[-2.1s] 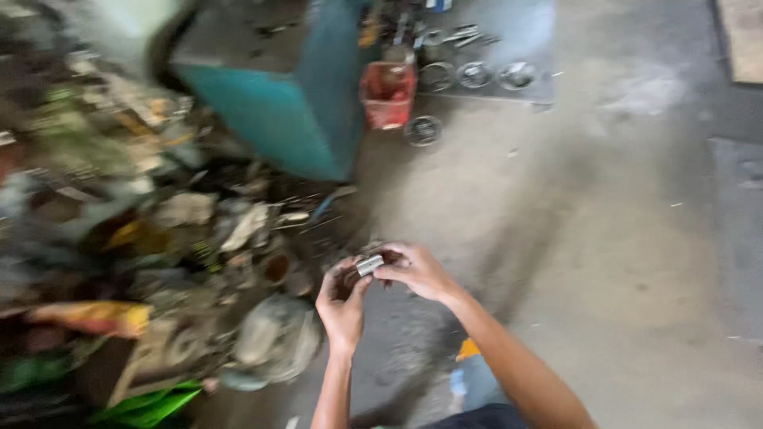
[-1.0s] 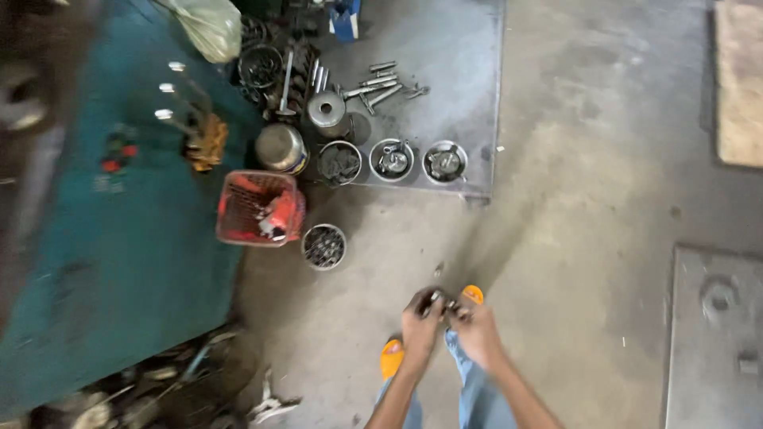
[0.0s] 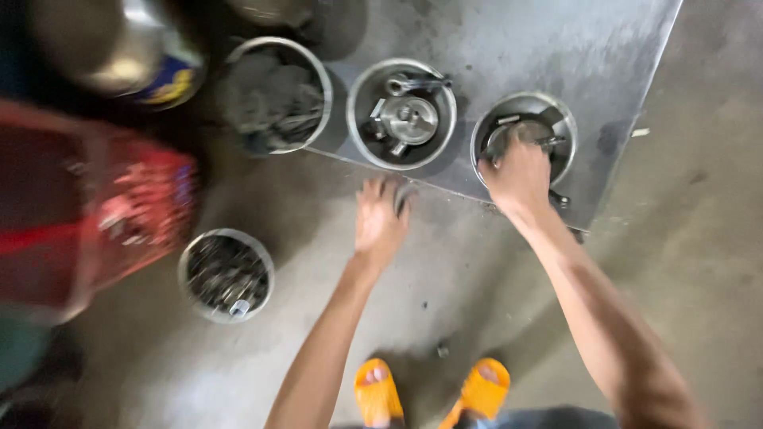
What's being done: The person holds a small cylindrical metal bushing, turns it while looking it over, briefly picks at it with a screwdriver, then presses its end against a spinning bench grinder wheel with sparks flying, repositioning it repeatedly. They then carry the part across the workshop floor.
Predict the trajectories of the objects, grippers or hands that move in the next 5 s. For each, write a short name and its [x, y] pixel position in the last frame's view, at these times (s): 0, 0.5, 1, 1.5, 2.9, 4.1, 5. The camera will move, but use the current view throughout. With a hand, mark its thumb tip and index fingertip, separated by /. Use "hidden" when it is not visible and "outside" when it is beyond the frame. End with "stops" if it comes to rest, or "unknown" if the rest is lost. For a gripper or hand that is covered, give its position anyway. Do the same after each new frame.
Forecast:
small cylindrical metal bushing: [402, 198] hidden hidden hidden outside outside hidden

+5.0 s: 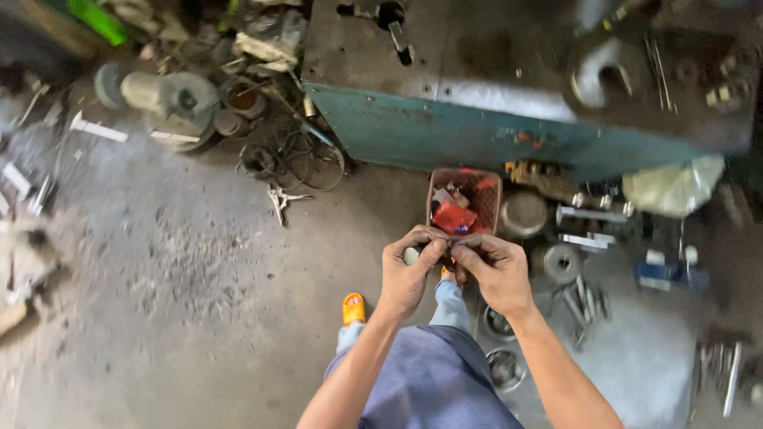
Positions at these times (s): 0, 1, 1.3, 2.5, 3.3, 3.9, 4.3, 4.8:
small cylindrical metal bushing: [412, 255] [377, 276] [386, 280] [389, 275] [408, 292] [386, 268] [404, 282] [405, 283]
thin metal pick: [451, 243] [388, 310] [397, 303] [399, 297] [423, 303] [451, 300] [406, 312] [411, 308]
left hand: [444, 247]/[446, 247] [367, 286]/[385, 258] [382, 289]/[391, 262] [398, 289]/[392, 274] [406, 297]/[410, 276] [391, 281]/[389, 254] [399, 298]/[399, 271] [397, 297]/[402, 272]
right hand: [459, 250]/[455, 253] [412, 301]/[415, 292] [415, 294]/[419, 286] [414, 292]/[417, 288] [435, 291]/[430, 297] [477, 294]/[467, 293] [429, 306]/[428, 297] [431, 299]/[430, 289]

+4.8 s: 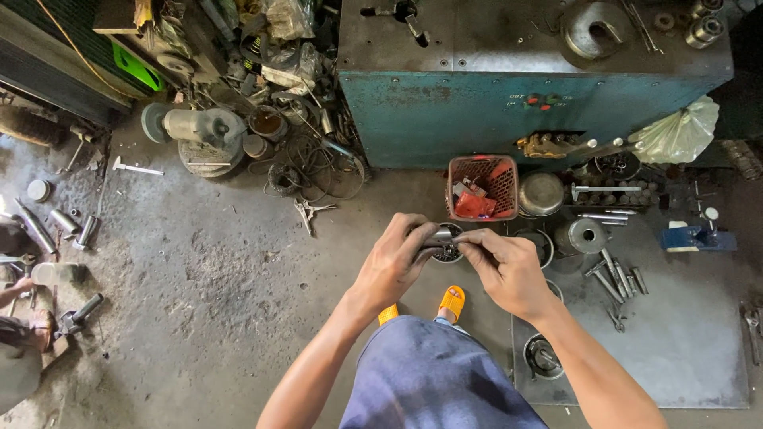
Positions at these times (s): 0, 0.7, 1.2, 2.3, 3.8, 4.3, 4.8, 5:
small cylindrical metal bushing: [438, 237] [434, 242] [443, 245] outside [395, 245] [553, 307] [611, 328] [606, 333]
thin metal pick: [451, 242] [447, 240] [456, 241] [313, 279] [429, 221] [593, 320] [688, 371] [676, 369]
left hand: [432, 254]/[434, 225] [433, 244]/[436, 224] [437, 257]/[442, 231] outside [413, 276]/[386, 220] [552, 320]/[547, 283] [597, 343]/[605, 309] [594, 348]/[604, 311]
right hand: [464, 248]/[462, 239] [459, 242]/[454, 238] [460, 247]/[454, 249] [333, 265]/[321, 264] [444, 222]/[441, 219] [604, 332]/[614, 324] [703, 382]/[706, 374] [682, 376]/[689, 370]

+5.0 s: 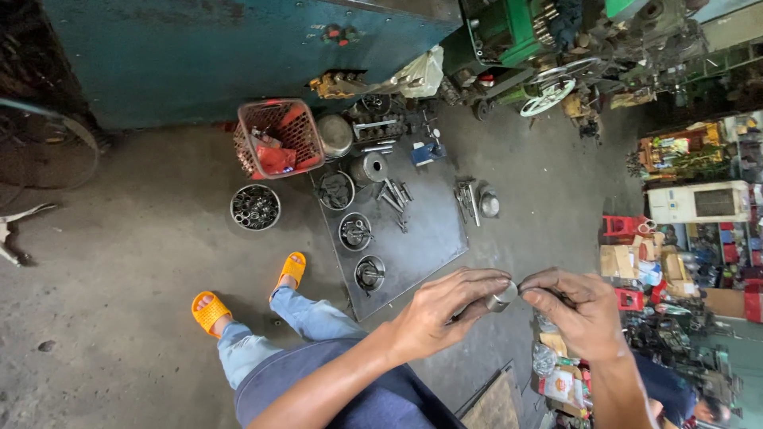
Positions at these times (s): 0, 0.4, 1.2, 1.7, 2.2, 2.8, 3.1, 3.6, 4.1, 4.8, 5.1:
small cylindrical metal bushing: [501, 296] [482, 289] [456, 281] [449, 285] [454, 268] [466, 261] [466, 263] [450, 262] [430, 210] [367, 142] [347, 148]
thin metal pick: [519, 292] [498, 282] [483, 289] [467, 287] [470, 267] [483, 261] [483, 263] [466, 260] [440, 211] outside outside
left hand: [489, 308]/[502, 281] [471, 307]/[488, 265] [448, 293]/[448, 262] [441, 293]/[454, 262] [458, 300]/[460, 246] [470, 290]/[473, 237] [469, 290]/[472, 239] [452, 287]/[458, 239] [437, 231]/[433, 196] [375, 148]/[356, 128] [358, 159]/[343, 138]
right hand: [524, 296]/[525, 290] [511, 293]/[511, 283] [508, 292]/[508, 281] [485, 296]/[483, 282] [481, 273]/[481, 263] [500, 270]/[497, 259] [492, 268]/[491, 253] [480, 268]/[477, 257] [446, 220]/[441, 219] [420, 2]/outside outside

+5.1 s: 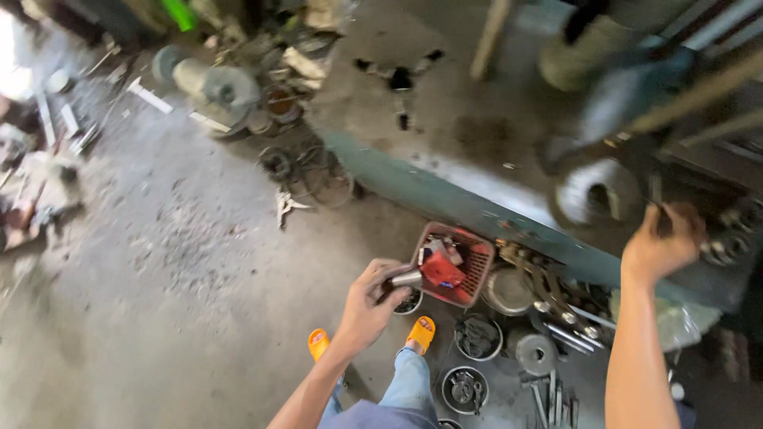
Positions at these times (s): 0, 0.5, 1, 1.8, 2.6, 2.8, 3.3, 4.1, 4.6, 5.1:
small cylindrical metal bushing: [405, 279] [234, 228] outside outside outside outside outside outside outside outside
left hand: [406, 294]/[409, 269] [218, 233]/[212, 209] outside outside outside outside outside outside outside outside
right hand: [647, 212]/[651, 209] [250, 238]/[252, 222] outside outside outside outside outside outside outside outside

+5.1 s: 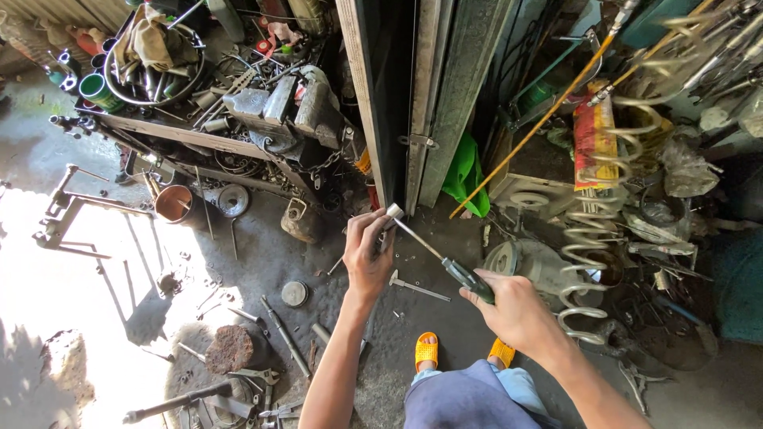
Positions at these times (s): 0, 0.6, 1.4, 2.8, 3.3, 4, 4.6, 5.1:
small cylindrical metal bushing: [391, 214] [390, 216] [385, 216] outside hidden hidden outside [204, 356]
air blow gun with coiled hose: [466, 279] [462, 277] [461, 271] [448, 330] [439, 350] [453, 363] stops
left hand: [393, 226]/[384, 215] [391, 232]/[386, 215] [389, 228]/[381, 210] outside unknown
right hand: [460, 296]/[471, 270] [458, 288]/[471, 276] [458, 288]/[464, 282] [430, 347]/[405, 308] [422, 379]/[394, 346] [435, 388]/[407, 358] [435, 383]/[412, 353] [435, 380]/[404, 335]

